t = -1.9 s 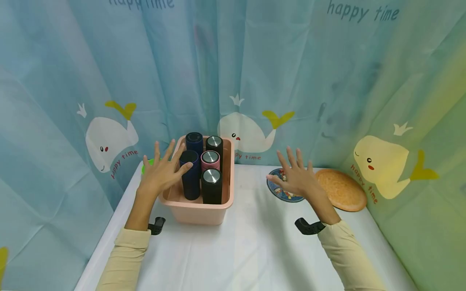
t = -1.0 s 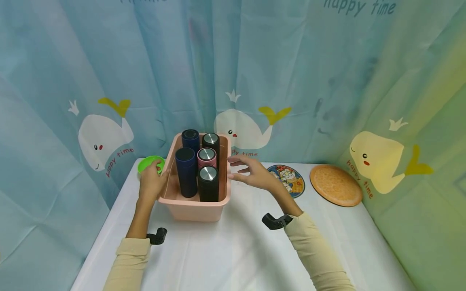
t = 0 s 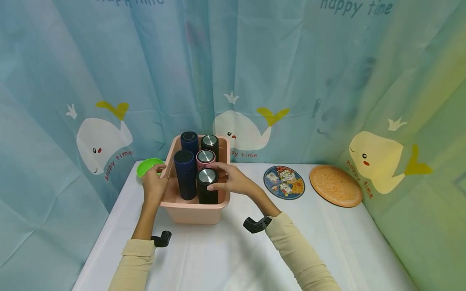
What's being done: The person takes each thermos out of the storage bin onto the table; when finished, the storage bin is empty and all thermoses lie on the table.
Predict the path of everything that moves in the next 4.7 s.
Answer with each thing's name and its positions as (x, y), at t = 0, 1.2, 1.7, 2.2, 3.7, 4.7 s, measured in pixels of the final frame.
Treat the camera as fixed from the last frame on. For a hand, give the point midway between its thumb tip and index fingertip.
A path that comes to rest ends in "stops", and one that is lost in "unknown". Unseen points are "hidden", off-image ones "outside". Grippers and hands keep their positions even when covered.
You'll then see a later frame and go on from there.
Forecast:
black thermos with silver lid: (208, 187) (208, 187) (208, 186) (209, 182) (238, 144) (252, 173)
right hand: (217, 177) (214, 181) (214, 180) (217, 172) (251, 122) (264, 156)

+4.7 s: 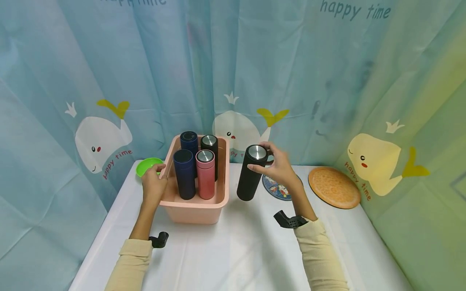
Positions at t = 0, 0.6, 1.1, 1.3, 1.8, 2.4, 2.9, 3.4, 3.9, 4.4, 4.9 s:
black thermos with silver lid: (251, 173) (249, 182) stops
right hand: (263, 156) (258, 167) (257, 170) (257, 171) (258, 169) (258, 169) (258, 168) (259, 165) (260, 151) (249, 138) (229, 142)

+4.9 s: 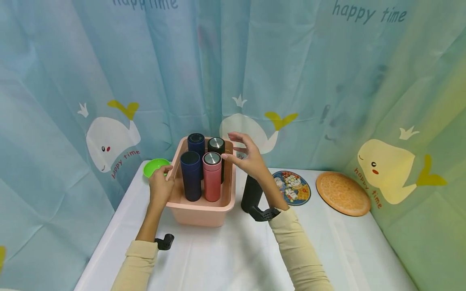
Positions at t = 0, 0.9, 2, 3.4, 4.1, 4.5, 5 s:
right hand: (236, 145) (226, 159) (221, 160) (220, 163) (220, 163) (220, 160) (221, 154)

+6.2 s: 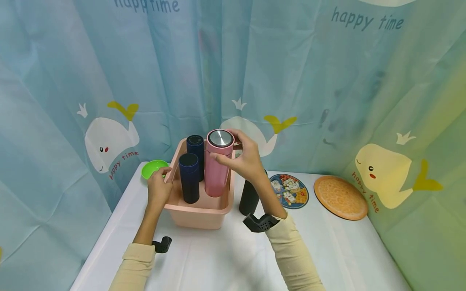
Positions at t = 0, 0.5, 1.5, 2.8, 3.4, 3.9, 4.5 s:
pink thermos: (218, 163) (229, 168) (254, 186) (275, 200) stops
right hand: (228, 144) (241, 146) (267, 165) (289, 185) stops

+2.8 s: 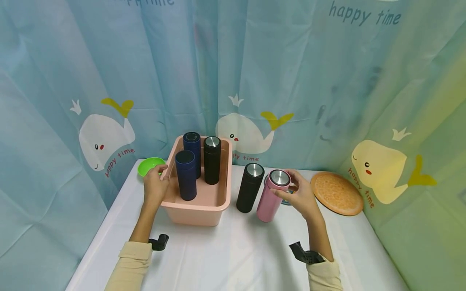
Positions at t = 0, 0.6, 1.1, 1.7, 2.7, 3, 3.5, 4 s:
right hand: (286, 181) (286, 180) (287, 179) (286, 180) (287, 177) (287, 172) (286, 159) (263, 147)

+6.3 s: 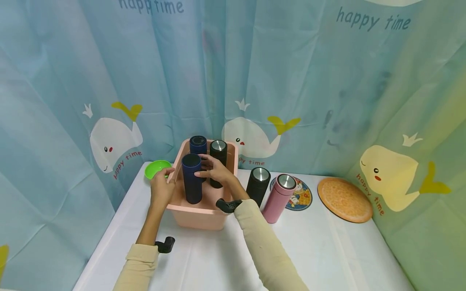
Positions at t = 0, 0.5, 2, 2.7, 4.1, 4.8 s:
navy blue thermos: (192, 179) (193, 178) (194, 179) (194, 181) (201, 161) (218, 156)
right hand: (207, 164) (201, 169) (201, 169) (203, 167) (209, 150) (228, 145)

